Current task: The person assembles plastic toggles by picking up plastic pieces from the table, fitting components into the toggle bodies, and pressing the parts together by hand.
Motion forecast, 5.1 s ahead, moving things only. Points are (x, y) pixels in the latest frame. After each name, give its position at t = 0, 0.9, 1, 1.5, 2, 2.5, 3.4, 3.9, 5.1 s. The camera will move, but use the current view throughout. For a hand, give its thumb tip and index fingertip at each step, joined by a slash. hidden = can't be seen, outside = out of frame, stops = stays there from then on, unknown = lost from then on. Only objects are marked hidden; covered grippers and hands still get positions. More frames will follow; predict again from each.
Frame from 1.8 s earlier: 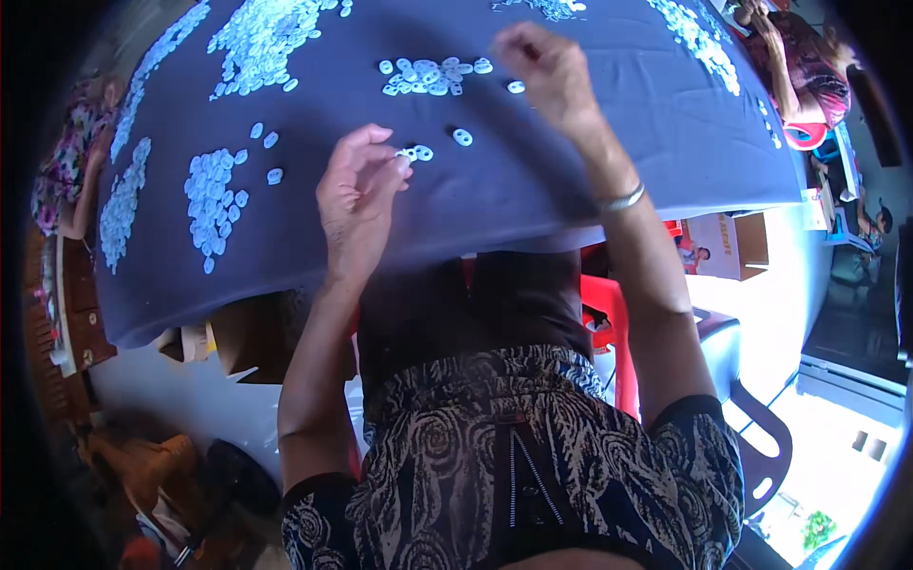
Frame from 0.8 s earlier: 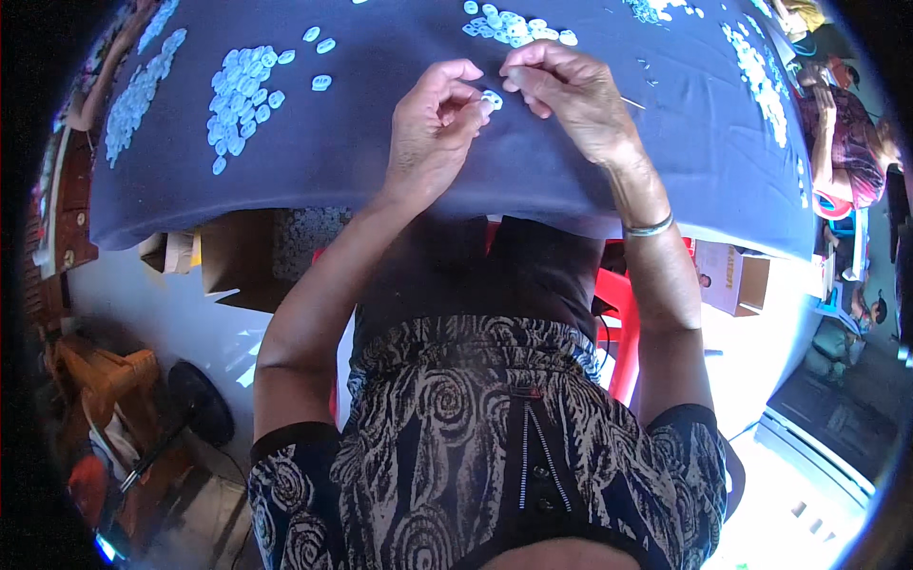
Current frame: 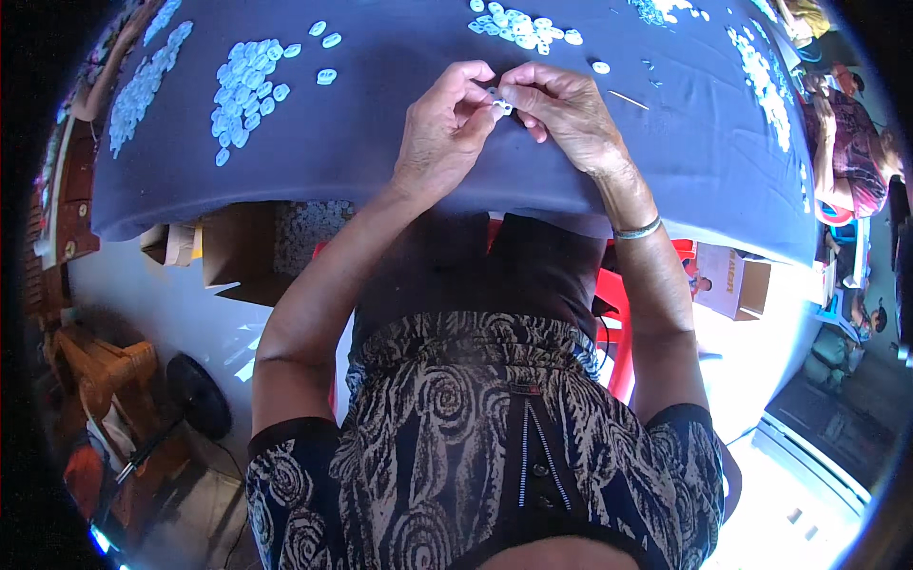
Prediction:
white oval toggle body: (538, 94) (538, 94) (538, 94) (538, 94) (538, 94) (545, 94) (557, 93) (515, 89) (503, 101)
tiny metal spring: (496, 93) hidden hidden hidden hidden hidden (499, 92) (510, 107) hidden
right hand: (507, 88)/(498, 91) (497, 92)/(496, 92) (497, 92)/(496, 93) (573, 58)/(559, 64) (549, 90)/(556, 76) (546, 94)/(555, 87) (559, 97)/(559, 82) (521, 87)/(513, 79) (503, 120)/(502, 99)

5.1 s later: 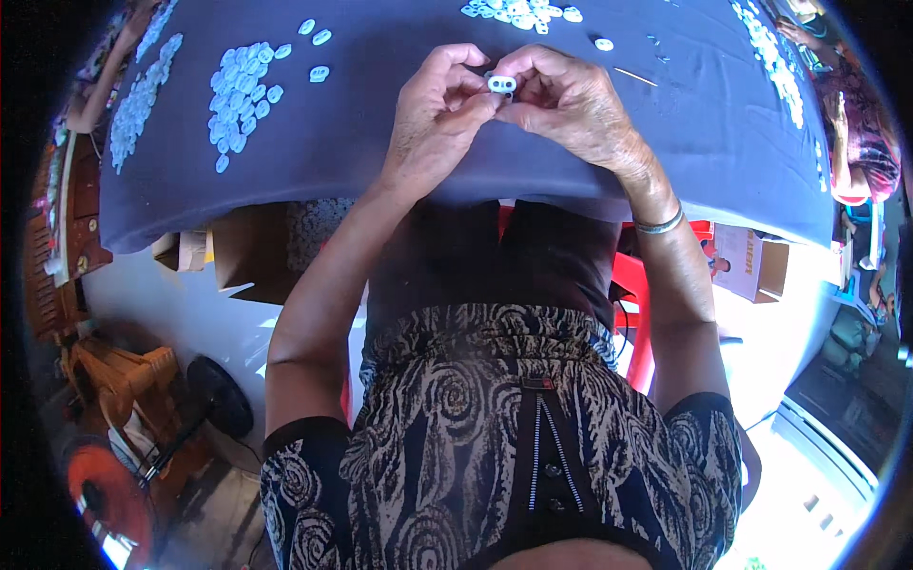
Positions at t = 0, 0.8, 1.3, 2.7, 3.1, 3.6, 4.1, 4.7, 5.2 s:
white oval toggle body: (501, 84) (500, 89) (505, 92) (457, 113) (414, 98) (363, 84) (315, 74) stops
white oval toggle body: (603, 44) (603, 44) (603, 44) (603, 44) (603, 44) (603, 44) (589, 53) (525, 82) (522, 82)
left hand: (496, 96)/(487, 58) (498, 86)/(491, 53) (500, 90)/(499, 72) (403, 60)/(486, 88) (495, 88)/(490, 73) (319, 41)/(316, 34) (456, 70)/(456, 65) (458, 85)/(458, 75) (460, 80)/(460, 72)
right hand: (504, 105)/(501, 83) (495, 110)/(498, 68) (488, 119)/(510, 90) (450, 137)/(462, 110) (478, 108)/(504, 96) (641, 30)/(638, 23) (595, 52)/(598, 43) (532, 78)/(538, 69) (625, 16)/(625, 10)

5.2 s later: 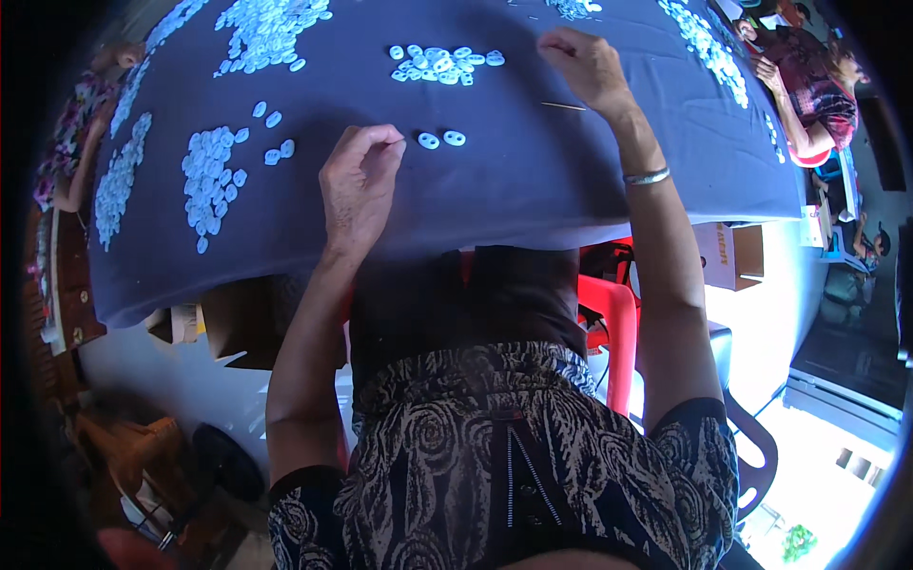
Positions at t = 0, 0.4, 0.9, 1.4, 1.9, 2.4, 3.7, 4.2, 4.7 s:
white plastic toggle insert: hidden hidden (466, 111) (458, 112) (445, 122) (425, 143) (417, 148) (425, 143) (432, 141)
white oval toggle body: hidden (443, 92) (446, 122) stops
left hand: (399, 146)/(397, 138) (399, 143)/(398, 138) (402, 143)/(401, 138) (402, 142)/(403, 136) (425, 149)/(422, 127) (422, 149)/(411, 114) (417, 151)/(407, 119) (426, 151)/(412, 119) (429, 149)/(412, 117)
right hand: (547, 46)/(547, 39) (449, 86)/(460, 70) (478, 76)/(478, 69) (468, 115)/(469, 101) (450, 121)/(442, 114) (435, 135)/(432, 134) (587, 81)/(591, 69) (538, 85)/(539, 77) (433, 128)/(427, 127)

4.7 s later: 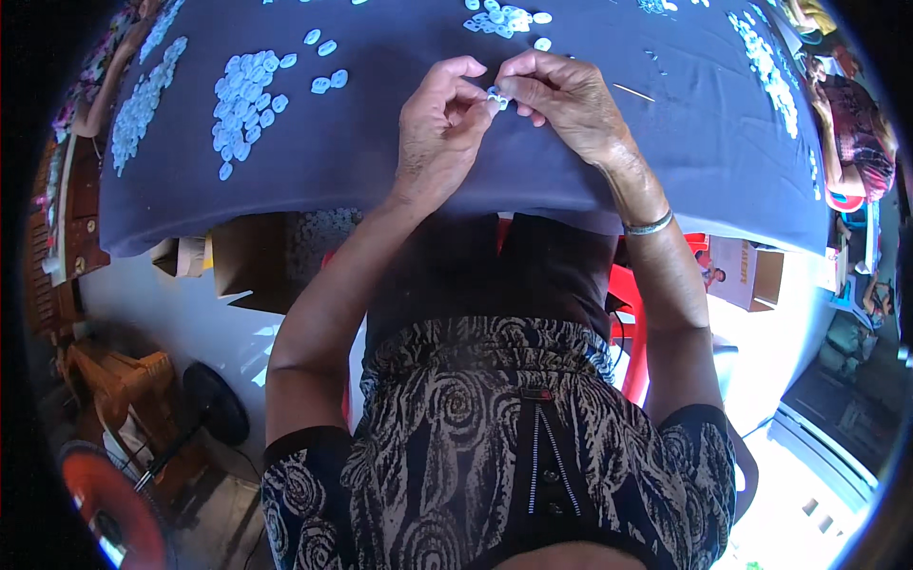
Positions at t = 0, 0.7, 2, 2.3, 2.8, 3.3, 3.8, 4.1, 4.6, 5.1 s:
white plastic toggle insert: (498, 98) (498, 103) (469, 87) (473, 88) (506, 110) (509, 117) (509, 120) (509, 118) (507, 115) hidden
tiny metal spring: (495, 90) (494, 94) (472, 76) (477, 77) (510, 100) (514, 106) hidden hidden hidden hidden
left hand: (496, 105)/(484, 69) (494, 107)/(486, 72) (469, 89)/(450, 62) (475, 92)/(458, 66) (501, 115)/(491, 82) (504, 119)/(501, 81) (507, 120)/(504, 81) (507, 120)/(504, 81) (497, 117)/(497, 77) (504, 113)/(497, 75)
right hand: (507, 84)/(498, 82) (499, 91)/(494, 89) (552, 79)/(551, 70) (526, 105)/(525, 88) (534, 95)/(531, 79) (528, 87)/(514, 79) (523, 94)/(509, 86) (520, 96)/(509, 87) (512, 106)/(500, 91) (509, 125)/(506, 93)

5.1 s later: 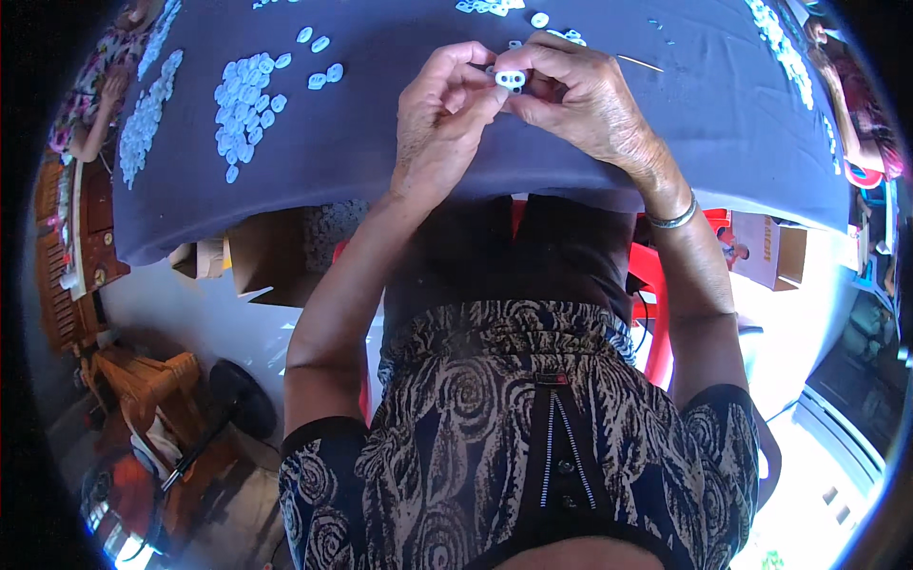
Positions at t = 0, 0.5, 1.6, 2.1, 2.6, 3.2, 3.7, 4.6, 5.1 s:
white oval toggle body: (509, 80) (509, 86) (459, 122) (463, 115) hidden hidden (291, 68) stops
white plastic toggle insert: (518, 46) (518, 46) (518, 46) (518, 46) (518, 46) hidden hidden (532, 48) (508, 73)
left hand: (504, 91)/(493, 54) (505, 89)/(495, 57) (404, 74)/(483, 86) (404, 62)/(487, 71) (500, 86)/(499, 72) (306, 51)/(295, 38) (441, 56)/(447, 46) (465, 68)/(468, 52) (499, 78)/(492, 47)
right hand: (510, 104)/(504, 71) (499, 108)/(501, 64) (456, 148)/(461, 116) (453, 141)/(464, 111) (477, 114)/(506, 92) (530, 57)/(527, 47) (522, 52)/(520, 37) (540, 51)/(538, 45) (521, 72)/(512, 69)

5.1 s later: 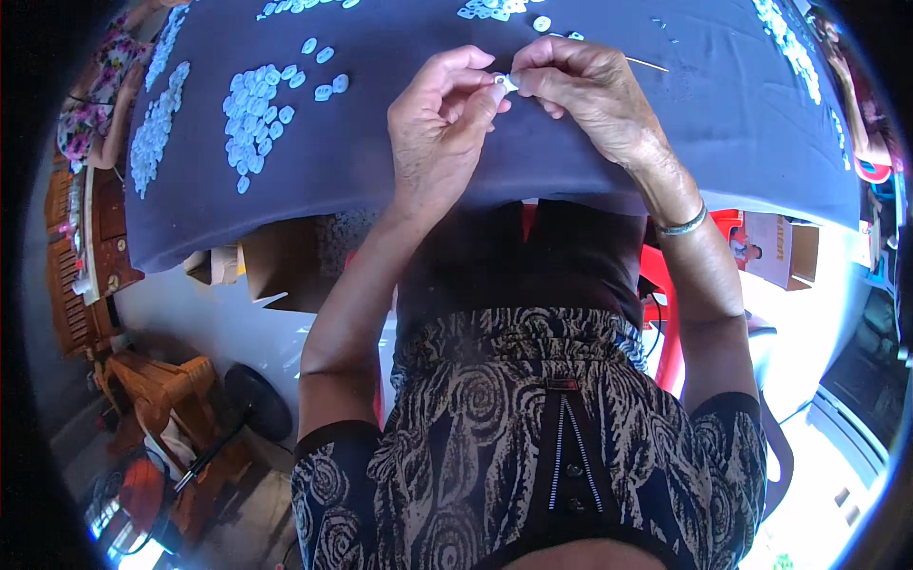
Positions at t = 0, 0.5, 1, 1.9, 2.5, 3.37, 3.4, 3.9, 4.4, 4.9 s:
white plastic toggle insert: (506, 83) (497, 88) (494, 88) (500, 94) (494, 87) (497, 92) (497, 92) (495, 98) (502, 91) (462, 74)
tiny metal spring: hidden hidden hidden hidden (498, 65) (494, 80) (494, 81) (499, 80) (504, 79) (463, 61)
left hand: (500, 87)/(491, 55) (496, 93)/(488, 60) (484, 96)/(473, 63) (499, 96)/(487, 65) (498, 92)/(484, 59) (499, 97)/(486, 62) (498, 97)/(485, 62) (499, 96)/(482, 54) (502, 94)/(479, 55) (465, 80)/(439, 45)
right hand: (522, 80)/(513, 77) (514, 86)/(507, 85) (510, 71)/(504, 77) (661, 39)/(665, 34) (506, 55)/(496, 54) (499, 73)/(494, 73) (497, 75)/(494, 75) (494, 75)/(499, 79) (500, 53)/(498, 73) (537, 52)/(534, 52)

